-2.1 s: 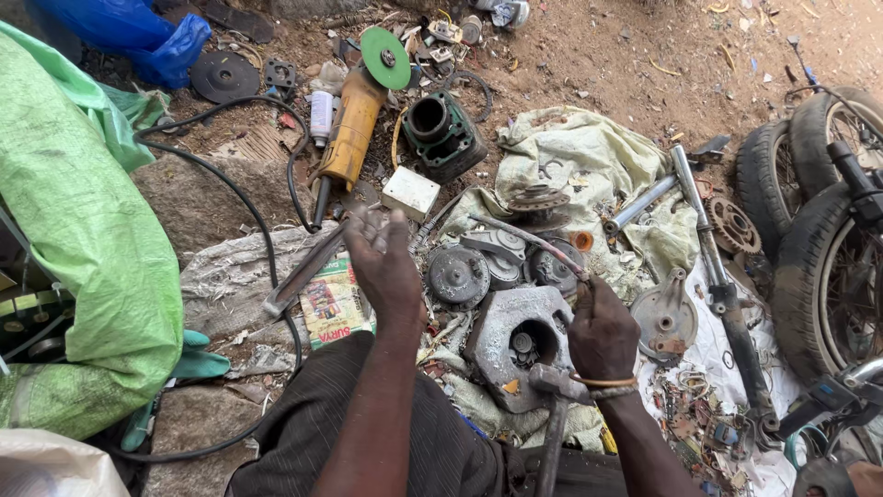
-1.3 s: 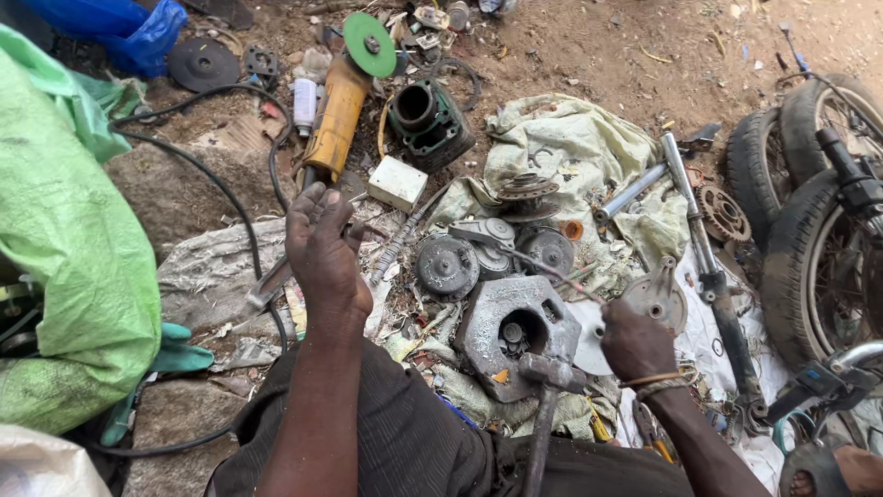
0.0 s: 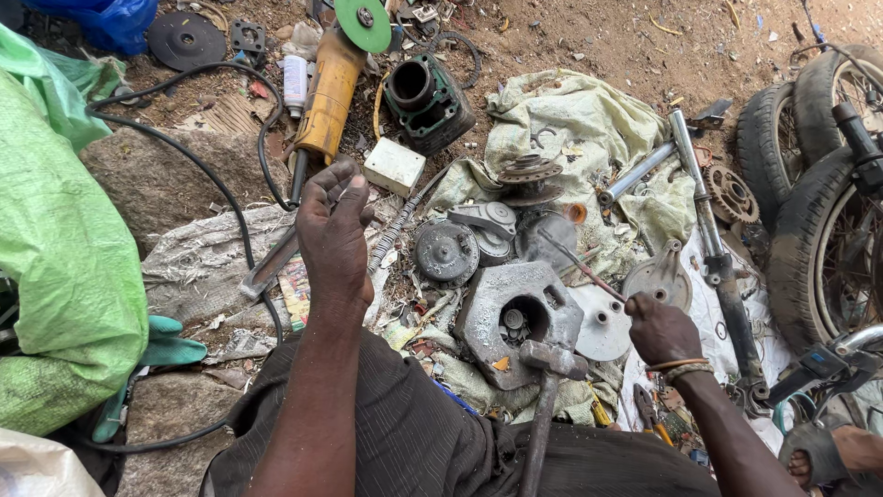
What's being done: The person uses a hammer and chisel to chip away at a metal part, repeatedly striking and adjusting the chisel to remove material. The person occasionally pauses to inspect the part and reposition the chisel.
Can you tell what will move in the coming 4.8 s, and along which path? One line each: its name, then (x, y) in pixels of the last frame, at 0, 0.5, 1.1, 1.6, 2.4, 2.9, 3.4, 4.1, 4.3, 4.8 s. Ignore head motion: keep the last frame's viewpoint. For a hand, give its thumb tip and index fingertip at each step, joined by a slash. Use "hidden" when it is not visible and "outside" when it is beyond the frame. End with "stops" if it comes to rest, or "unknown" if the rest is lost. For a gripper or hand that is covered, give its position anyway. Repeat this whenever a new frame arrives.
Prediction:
metal-handled hammer: (550, 376) (550, 376) (550, 376) (550, 376) (550, 376) (550, 376) (550, 376) (580, 338) (673, 323) (672, 313)
gray-coated copper rod: (581, 265) (533, 313) (539, 329) (616, 289) (593, 263) (488, 293) (505, 289) (490, 291) stops
left hand: (360, 181)/(351, 168) (365, 181)/(353, 169) (364, 182)/(356, 171) (363, 186)/(351, 174) (385, 194)/(380, 180) (474, 223)/(494, 244) (466, 296)/(456, 297) (452, 291)/(444, 298) (453, 299)/(444, 303) (448, 300)/(447, 307)
right hand: (629, 301)/(631, 320) (607, 328)/(601, 333) (614, 327)/(605, 333) (653, 335)/(654, 349) (601, 322)/(598, 331) (521, 344)/(511, 339) (555, 297)/(552, 279) (559, 403)/(558, 394) (611, 375)/(644, 349) (609, 363)/(636, 344)

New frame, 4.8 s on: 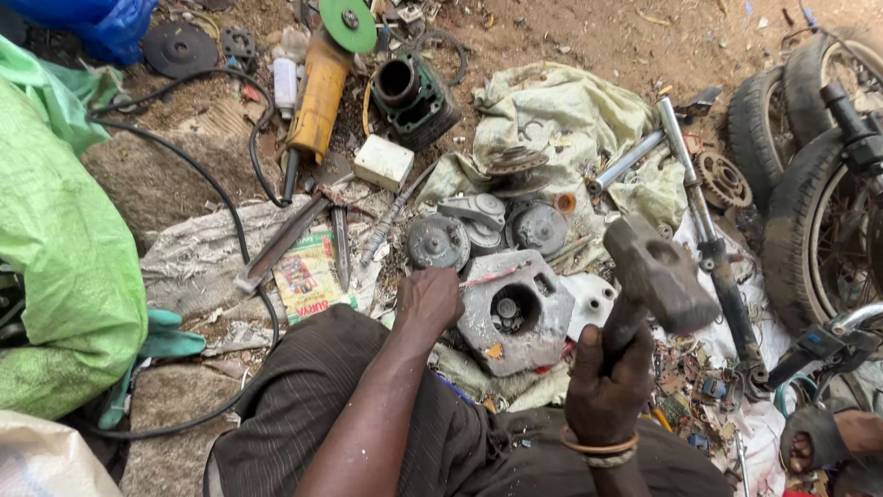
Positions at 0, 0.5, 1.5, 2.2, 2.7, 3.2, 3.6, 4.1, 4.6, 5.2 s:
metal-handled hammer: (648, 286) (633, 286) (625, 256) (631, 302) (641, 298) (654, 308) (688, 279) (526, 330) (602, 297) (613, 292)
right hand: (590, 335)/(617, 317) (585, 346)/(607, 330) (582, 331)/(590, 326) (573, 316)/(567, 329) (572, 310)/(565, 321) (570, 317)/(563, 333) (606, 333)/(600, 344) (522, 381)/(521, 407) (576, 362)/(572, 373) (567, 336)/(564, 347)

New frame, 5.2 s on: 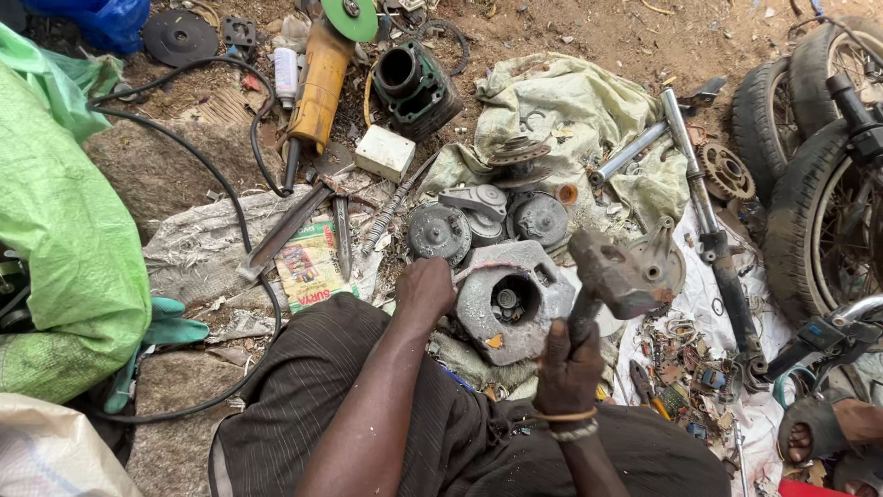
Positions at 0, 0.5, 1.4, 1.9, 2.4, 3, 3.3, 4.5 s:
metal-handled hammer: (607, 283) (551, 267) (502, 275) (530, 355) (524, 348) stops
gray-coated copper rod: (480, 266) (480, 261) (470, 271) (511, 269) (581, 242) (610, 235) (563, 251) (636, 224)
left hand: (439, 281)/(439, 285) (440, 286)/(442, 291) (444, 275)/(447, 283) (479, 279)/(475, 279) (484, 225)/(481, 195) (402, 170)/(393, 161) (399, 167)/(390, 155) (429, 196)/(423, 190)
right hand: (561, 327)/(558, 338) (527, 306)/(529, 324) (500, 319)/(508, 338) (531, 393)/(518, 406) (615, 287)/(612, 284) (614, 254)/(605, 269) (580, 277)/(581, 279) (612, 298)/(605, 297)

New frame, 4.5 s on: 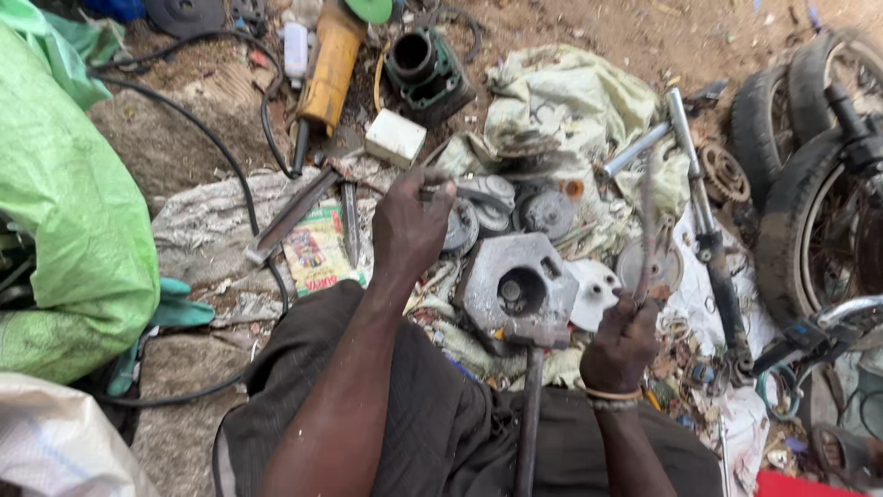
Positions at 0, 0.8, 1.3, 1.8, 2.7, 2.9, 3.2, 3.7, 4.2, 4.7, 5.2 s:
gray-coated copper rod: (648, 228) (543, 235) (521, 242) (409, 165) (505, 227) (525, 244) (527, 238) (562, 246) (559, 248) (535, 251) (501, 267)
left hand: (446, 195)/(438, 188) (500, 227)/(486, 258) (510, 214)/(523, 222) (425, 161)/(428, 168) (493, 216)/(499, 198) (516, 239)/(517, 220) (524, 245)/(528, 220) (466, 193)/(451, 164) (462, 198)/(446, 173) (477, 217)/(471, 202) (506, 216)/(503, 194)
right hand: (623, 301)/(614, 299) (552, 304)/(547, 312) (554, 312)/(531, 322) (557, 327)/(550, 318) (549, 304)/(551, 278) (555, 295)/(565, 274) (563, 292)/(557, 272) (538, 262)/(543, 251) (535, 264)/(537, 258) (521, 266)/(526, 258) (514, 300)/(492, 284)

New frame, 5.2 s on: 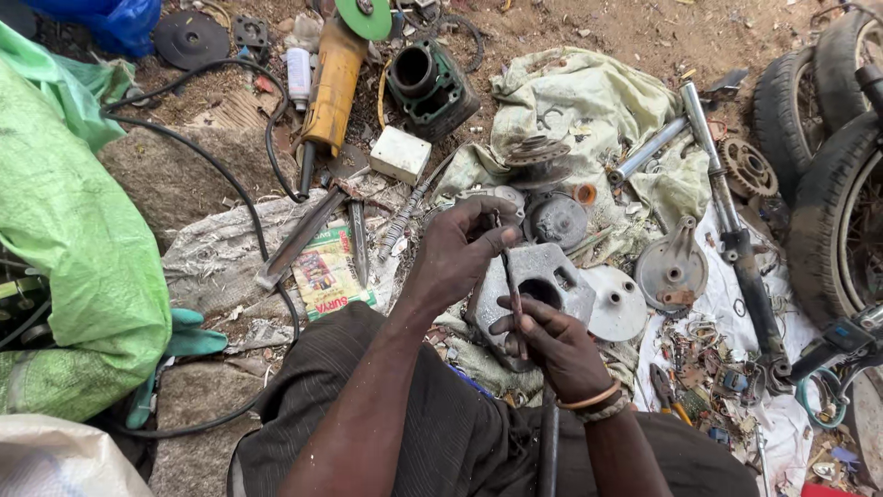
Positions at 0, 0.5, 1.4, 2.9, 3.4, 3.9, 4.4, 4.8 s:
gray-coated copper rod: (512, 287) (516, 298) outside hidden hidden hidden hidden hidden
greenish sheathed cable piece: (589, 244) (589, 244) (589, 244) (589, 244) (605, 238) (675, 307) (671, 341) (656, 341)
left hand: (513, 237)/(510, 213) (501, 222)/(516, 230) (461, 207)/(462, 217) (471, 260)/(461, 253) (598, 252)/(604, 241) (664, 309)/(657, 304) (674, 356)/(661, 343) (662, 349)/(649, 341)
right hand: (528, 320)/(506, 303) (537, 332)/(513, 318) (384, 408)/(361, 327) (660, 345)/(642, 339) (660, 341)/(640, 335) (678, 336)/(669, 322) (677, 349)/(662, 339) (666, 347)/(657, 346)

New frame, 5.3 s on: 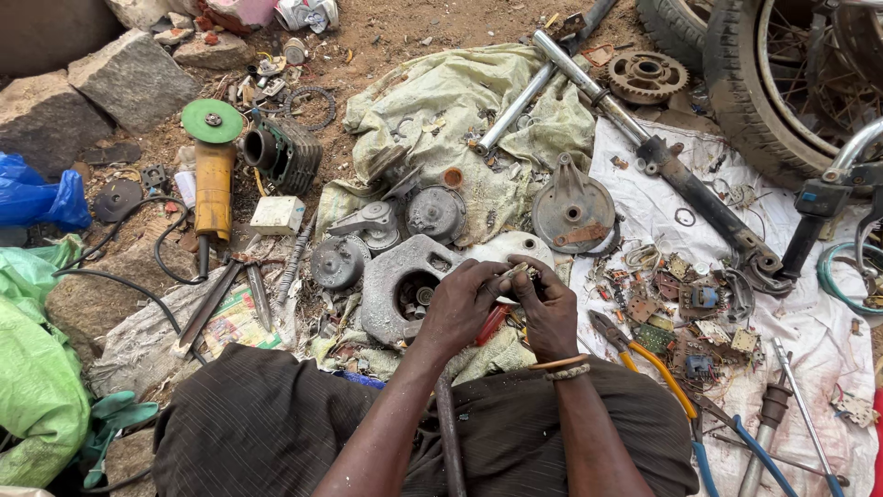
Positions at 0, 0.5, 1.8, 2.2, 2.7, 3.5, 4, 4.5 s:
metal-handled hammer: (446, 407) (446, 407) (446, 407) (446, 407) (446, 407) (446, 407) (446, 407) (436, 340)
greenish sheathed cable piece: (516, 272) (420, 297) (376, 311) (393, 290) (387, 296) (440, 275) (405, 278) (397, 270)
bent greenish cable piece: hidden hidden (338, 278) hidden hidden (280, 269) (231, 261) (231, 261)
left hand: (508, 280)/(504, 269) (404, 308)/(406, 303) (301, 250)/(322, 251) (363, 277)/(374, 265) (348, 271)/(360, 261) (243, 257)/(256, 252) (392, 297)/(404, 287) (379, 289)/(381, 276)
right hand: (520, 274)/(514, 258) (406, 307)/(423, 299) (419, 307)/(415, 330) (395, 294)/(415, 293) (407, 296)/(413, 292) (476, 298)/(477, 295) (434, 308)/(422, 300) (445, 393)/(453, 395)

